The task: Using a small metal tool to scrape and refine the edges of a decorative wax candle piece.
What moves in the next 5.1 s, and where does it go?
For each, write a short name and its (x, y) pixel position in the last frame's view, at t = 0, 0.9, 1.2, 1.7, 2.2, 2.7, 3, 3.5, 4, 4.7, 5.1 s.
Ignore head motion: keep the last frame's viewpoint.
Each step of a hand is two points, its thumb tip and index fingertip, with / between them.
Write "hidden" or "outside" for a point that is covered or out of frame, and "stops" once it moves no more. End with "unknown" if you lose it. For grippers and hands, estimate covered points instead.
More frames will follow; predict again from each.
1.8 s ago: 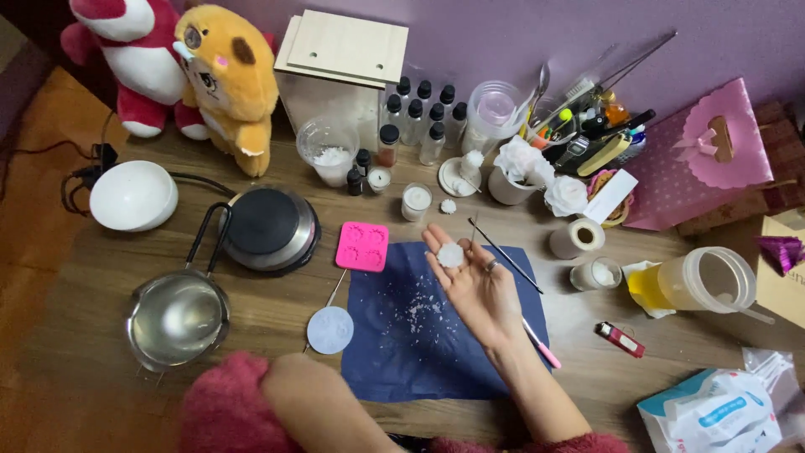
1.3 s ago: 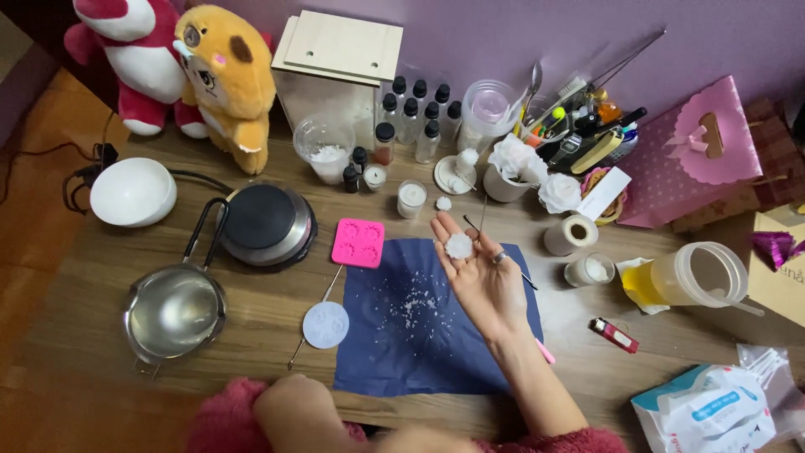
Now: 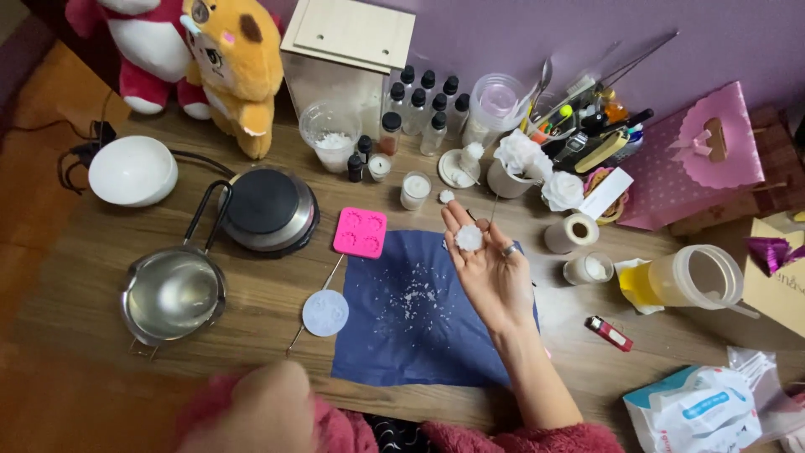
white wax flower candle: (469, 238) (453, 238) (445, 225) (448, 231) (455, 241) (449, 236) (453, 244) (458, 250) (456, 251) (459, 259) (461, 262)
small flat metal blade: (493, 211) (525, 208) (503, 235) (514, 246) (503, 265) (487, 251) (488, 254) (488, 255) (488, 254) (493, 261) (493, 263)
left hand: (343, 350)/(339, 359) (454, 248)/(448, 240) (440, 230)/(445, 214) (449, 234)/(448, 227) (459, 251)/(456, 235) (455, 245)/(452, 237) (456, 247)/(457, 244) (462, 253)/(462, 252) (458, 252)/(455, 251) (462, 262)/(459, 259) (467, 266)/(465, 263)
right hand: (490, 226)/(480, 222) (513, 239)/(501, 234) (494, 251)/(511, 236) (503, 239)/(505, 238) (518, 241)/(495, 245) (496, 237)/(488, 240) (502, 241)/(488, 246) (497, 246)/(489, 248) (499, 241)/(485, 251) (501, 248)/(486, 261) (512, 256)/(487, 263)

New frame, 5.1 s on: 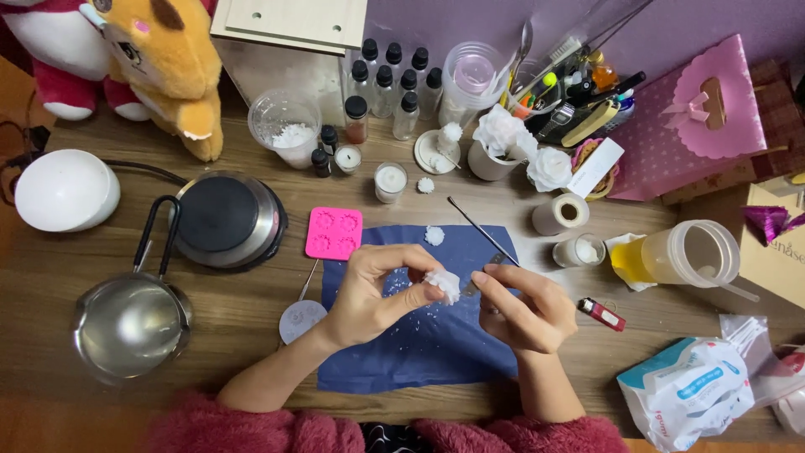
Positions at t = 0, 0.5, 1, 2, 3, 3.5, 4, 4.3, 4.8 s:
white wax flower candle: (443, 286) (440, 292) (443, 294) (440, 286) (451, 298) (441, 298) (445, 298) (445, 302) (442, 307)
small flat metal blade: (479, 278) (477, 279) (479, 280) (474, 277) (480, 281) (469, 297) (469, 294) (470, 300) (468, 308)
left hand: (449, 291)/(447, 286) (446, 293)/(452, 286) (447, 293)/(456, 289) (444, 287)/(448, 280) (457, 298)/(462, 294) (442, 294)/(443, 297) (444, 296)/(447, 308) (445, 296)/(450, 310) (445, 304)/(446, 316)
right hand: (500, 268)/(472, 280) (504, 277)/(465, 281) (498, 278)/(468, 284) (500, 265)/(467, 277) (487, 277)/(470, 287) (471, 290)/(467, 291) (464, 287)/(460, 286) (472, 282)/(463, 297) (497, 295)/(470, 304)

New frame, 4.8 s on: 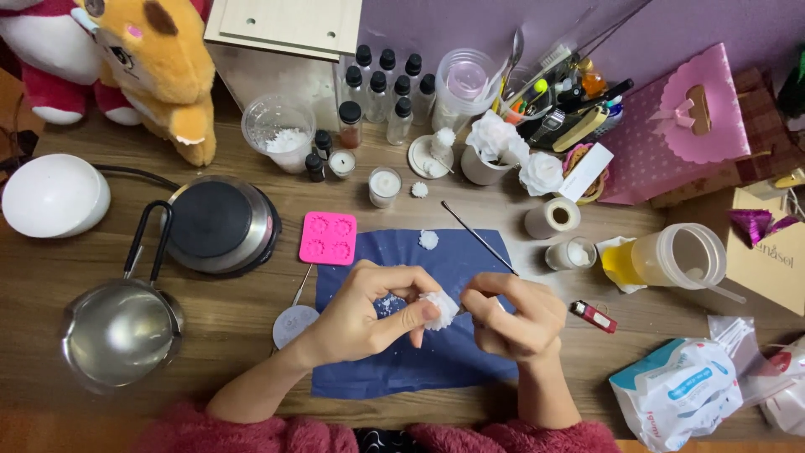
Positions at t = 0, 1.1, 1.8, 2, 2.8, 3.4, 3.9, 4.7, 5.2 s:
white wax flower candle: (439, 310) (442, 310) (435, 301) (425, 297) (420, 296) (425, 332) (431, 331) (429, 297) (439, 307)
small flat metal blade: (464, 311) hidden (457, 312) (457, 310) (467, 309) (472, 291) (462, 301) (471, 300) (468, 299)
left hand: (442, 307)/(443, 318) (446, 309)/(447, 318) (440, 298)/(441, 310) (429, 294)/(430, 300) (422, 290)/(425, 296) (428, 337)/(430, 320) (435, 333)/(419, 321) (429, 297)/(424, 292) (437, 307)/(434, 302)
right hand: (492, 298)/(466, 307) (479, 288)/(451, 305) (465, 295)/(443, 311) (469, 299)/(453, 310) (457, 315)/(461, 311) (478, 290)/(466, 286) (470, 292)/(468, 293) (483, 298)/(470, 296) (468, 312)/(469, 304)

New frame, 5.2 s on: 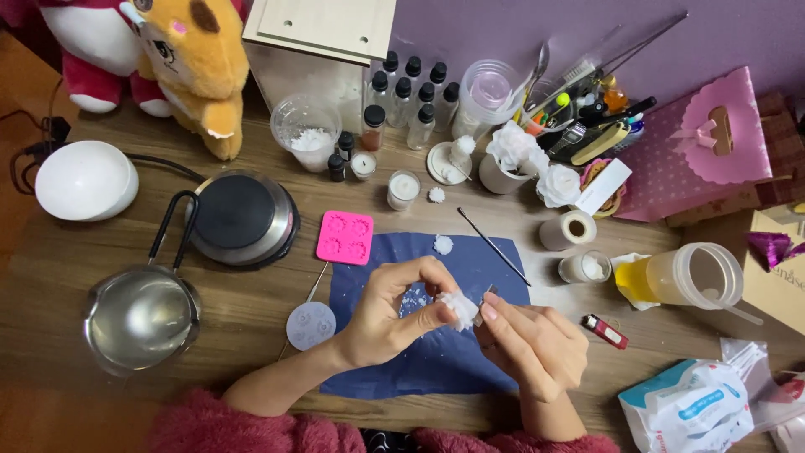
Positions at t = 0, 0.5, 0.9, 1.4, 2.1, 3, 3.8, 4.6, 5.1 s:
white wax flower candle: (458, 310) (461, 317) (461, 314) (460, 322) (460, 328) (461, 321) (462, 318) (446, 293) (460, 299)
left hand: (457, 309)/(452, 304) (462, 325)/(456, 312) (460, 318)/(462, 311) (461, 326)/(462, 324) (462, 330)/(464, 330) (461, 329)/(460, 315) (467, 322)/(459, 312) (449, 299)/(447, 292) (465, 297)/(460, 313)
right hand: (485, 317)/(486, 309) (491, 317)/(487, 311) (493, 312)/(485, 305) (494, 316)/(485, 314) (492, 314)/(480, 316) (491, 313)/(481, 308) (489, 309)/(481, 305) (511, 303)/(497, 292) (489, 290)/(481, 287)

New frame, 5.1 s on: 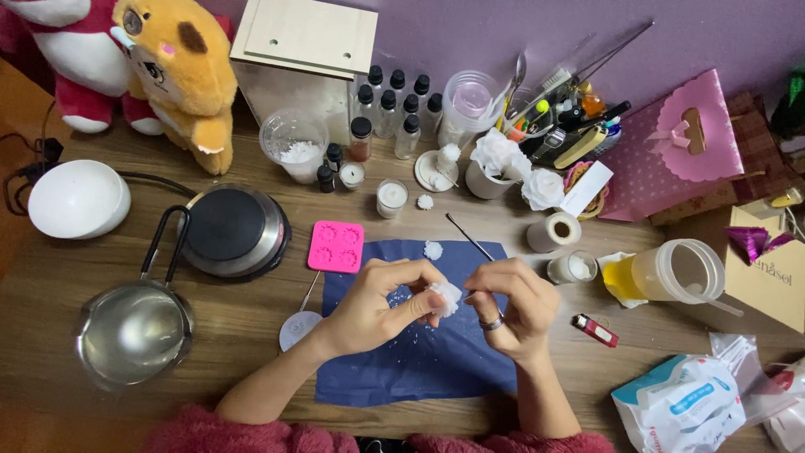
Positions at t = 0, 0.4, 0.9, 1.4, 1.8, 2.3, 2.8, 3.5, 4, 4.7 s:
white wax flower candle: (444, 298) (446, 301) (450, 311) (449, 308) (450, 308) (448, 308) (420, 277) (429, 292) (444, 306) (448, 314)
small flat metal blade: (467, 293) (469, 296) hidden hidden hidden hidden (463, 301) (468, 299) (470, 306) (466, 315)
left hand: (449, 295)/(445, 311) (449, 299)/(445, 315) (454, 305)/(450, 321) (453, 303)/(453, 315) (456, 302)/(455, 314) (455, 303)/(451, 314) (424, 277)/(425, 287) (431, 291)/(427, 300) (445, 305)/(443, 316) (452, 311)/(446, 324)
right hand: (472, 288)/(465, 287) (472, 289)/(466, 293) (493, 291)/(464, 310) (488, 292)/(459, 306) (485, 291)/(458, 306) (484, 297)/(458, 309) (460, 294)/(457, 306) (474, 291)/(463, 294) (468, 300)/(468, 304) (481, 295)/(460, 314)

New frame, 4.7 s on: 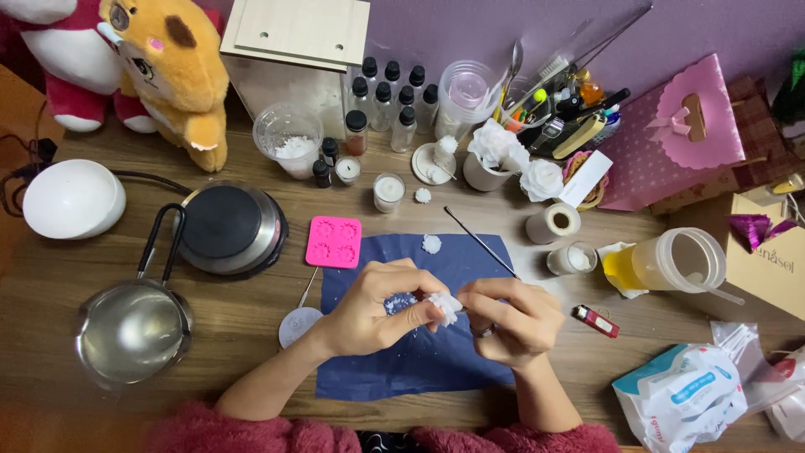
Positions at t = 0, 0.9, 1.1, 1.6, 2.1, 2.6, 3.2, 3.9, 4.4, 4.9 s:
white wax flower candle: (444, 308) (442, 312) (440, 307) (428, 308) (428, 309) (446, 317) (448, 312) (447, 319) (444, 316) (441, 316)
left hand: (448, 305)/(442, 318) (452, 307)/(441, 322) (448, 306)/(438, 319) (435, 314)/(434, 312) (430, 316)/(438, 310) (448, 315)/(447, 327) stops
right hand: (478, 288)/(457, 307) (471, 297)/(454, 316) (465, 301)/(458, 310) (462, 308)/(467, 308) (474, 293)/(476, 299) (484, 311)/(471, 301) (494, 298)/(468, 299) (488, 301)/(459, 310) (484, 299)/(454, 316) (476, 300)/(453, 319)

